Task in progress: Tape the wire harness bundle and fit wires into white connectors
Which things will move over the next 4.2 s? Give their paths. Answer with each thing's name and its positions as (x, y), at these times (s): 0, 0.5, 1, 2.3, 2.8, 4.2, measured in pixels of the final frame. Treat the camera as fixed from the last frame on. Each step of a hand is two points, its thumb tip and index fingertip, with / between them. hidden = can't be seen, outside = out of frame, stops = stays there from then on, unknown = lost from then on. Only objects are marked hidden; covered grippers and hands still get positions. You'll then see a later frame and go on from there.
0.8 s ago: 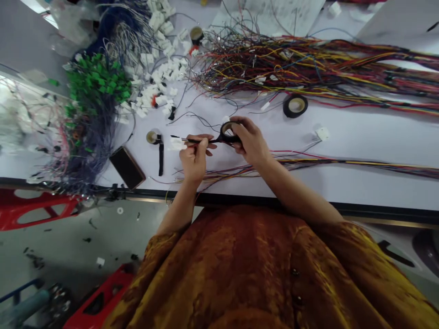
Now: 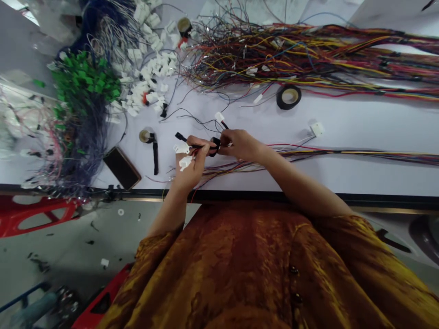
black tape roll: (215, 146) (228, 129) (226, 146) (245, 130) (241, 129) (235, 142)
multicolored wire harness with taped branches: (244, 159) (245, 158) (252, 155) (262, 161) (264, 159) (275, 157)
left hand: (209, 146)/(210, 146) (202, 135)/(202, 137) (215, 128)/(215, 135) (228, 147)/(228, 150) (237, 144)/(231, 145) (250, 152)/(252, 152)
right hand: (218, 149)/(223, 144) (233, 123)/(231, 121) (233, 158)/(228, 151) (249, 127)/(245, 118) (243, 125)/(244, 123) (231, 136)/(227, 134)

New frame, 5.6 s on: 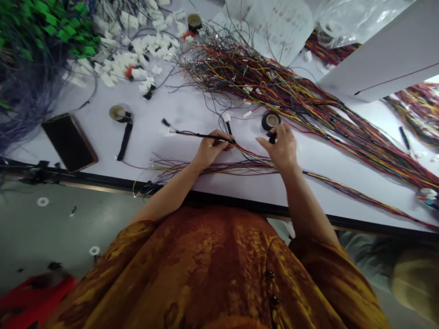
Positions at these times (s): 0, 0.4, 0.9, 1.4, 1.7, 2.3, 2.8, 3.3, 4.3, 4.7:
black tape roll: (273, 137) (295, 136) stops
multicolored wire harness with taped branches: (251, 161) (253, 160) (259, 161) (260, 162) (253, 160) (247, 161) (246, 163) (246, 168) (255, 165) (254, 165)
black sleeve strip: (125, 142) (125, 142) (125, 142) (125, 142) (125, 142) (125, 142) (125, 142) (125, 142) (115, 109) (96, 117)
left hand: (232, 143)/(228, 141) (229, 142)/(225, 136) (185, 167)/(193, 164) unknown
right hand: (258, 139)/(261, 138) (237, 138)/(234, 136) (253, 159)/(248, 157) (248, 150)/(251, 154) (243, 156)/(242, 158) (237, 157)/(237, 158) (258, 127)/(255, 129) (222, 164)/(216, 160) (248, 162)/(241, 161) (241, 162)/(237, 159)

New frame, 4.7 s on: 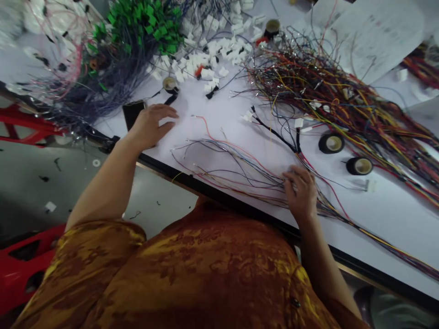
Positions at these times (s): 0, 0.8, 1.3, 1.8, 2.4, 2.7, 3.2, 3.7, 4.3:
multicolored wire harness with taped branches: (302, 187) (313, 192) (313, 197) (314, 202) (309, 203) (305, 210) (303, 202) (305, 198) (305, 202)
left hand: (179, 123)/(179, 117) (196, 126)/(193, 123) (190, 168)/(190, 152) (184, 173)/(188, 159) (267, 219)/(275, 214) (254, 199)/(259, 183) (194, 158)/(200, 150) (245, 204)/(249, 202) (227, 181)/(234, 178)
right hand: (287, 180)/(282, 175) (300, 182)/(295, 180) (287, 204)/(293, 182) (299, 206)/(295, 207) (259, 188)/(261, 190) (255, 192)/(250, 190) (310, 192)/(302, 185) (272, 192)/(272, 194) (264, 198)/(258, 197)

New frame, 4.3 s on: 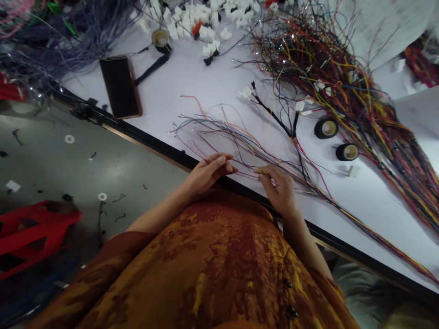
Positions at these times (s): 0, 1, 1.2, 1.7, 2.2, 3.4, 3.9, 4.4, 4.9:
multicolored wire harness with taped branches: (300, 177) (304, 172) (308, 172) (305, 173) (302, 175) (300, 174) (294, 174) stops
left hand: (224, 155)/(231, 154) (213, 160)/(218, 145) (219, 145)/(230, 146) (226, 146)/(235, 148) (244, 156)/(250, 151) (231, 149)/(235, 143) (218, 133)/(225, 124) (193, 158)/(203, 155) (229, 132)/(237, 130)
right hand: (260, 175)/(253, 175) (243, 177)/(237, 176) (259, 168)/(252, 165) (279, 142)/(276, 145) (268, 134)/(265, 136) (273, 118)/(272, 122) (231, 154)/(229, 156) (241, 142)/(239, 141) (284, 136)/(286, 133)

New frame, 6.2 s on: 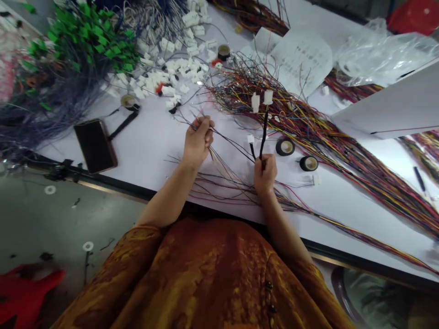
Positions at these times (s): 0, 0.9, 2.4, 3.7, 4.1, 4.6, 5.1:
multicolored wire harness with taped branches: (266, 192) (255, 189) (264, 188) (250, 176) (251, 177) (252, 173) (251, 164)
left hand: (212, 117)/(211, 120) (148, 100)/(149, 88) (145, 119)/(147, 107) (170, 117)/(169, 121) (165, 134)/(169, 135) (142, 119)/(144, 116) (151, 103)/(146, 99)
right hand: (259, 160)/(258, 162) (249, 158)/(247, 155) (257, 145)/(257, 151) (167, 117)/(175, 121) (180, 104)/(187, 109) (169, 111)/(179, 116) (172, 109)/(174, 112)

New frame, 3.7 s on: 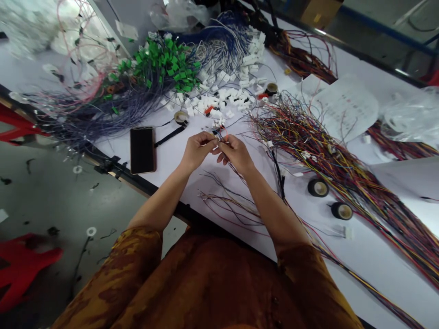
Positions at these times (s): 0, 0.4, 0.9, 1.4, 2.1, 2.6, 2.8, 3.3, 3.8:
multicolored wire harness with taped branches: (288, 218) (287, 217) (289, 213) (290, 204) (284, 199) stops
small white connector: hidden hidden hidden (202, 122) (211, 141) stops
left hand: (219, 142)/(216, 145) (210, 155)/(212, 156) (191, 137)/(193, 135) (203, 125)/(199, 120) (209, 142)/(208, 139) (213, 146)/(210, 142) (213, 146)/(210, 143) (209, 139)/(207, 140) (210, 144)/(208, 141)
right hand: (216, 141)/(221, 145) (229, 132)/(233, 137) (217, 135)/(223, 140) (221, 135)/(220, 136) (217, 141)/(218, 144) (215, 144)/(218, 150) (216, 145)/(220, 150) (218, 140)/(217, 149) (215, 140)/(216, 144)

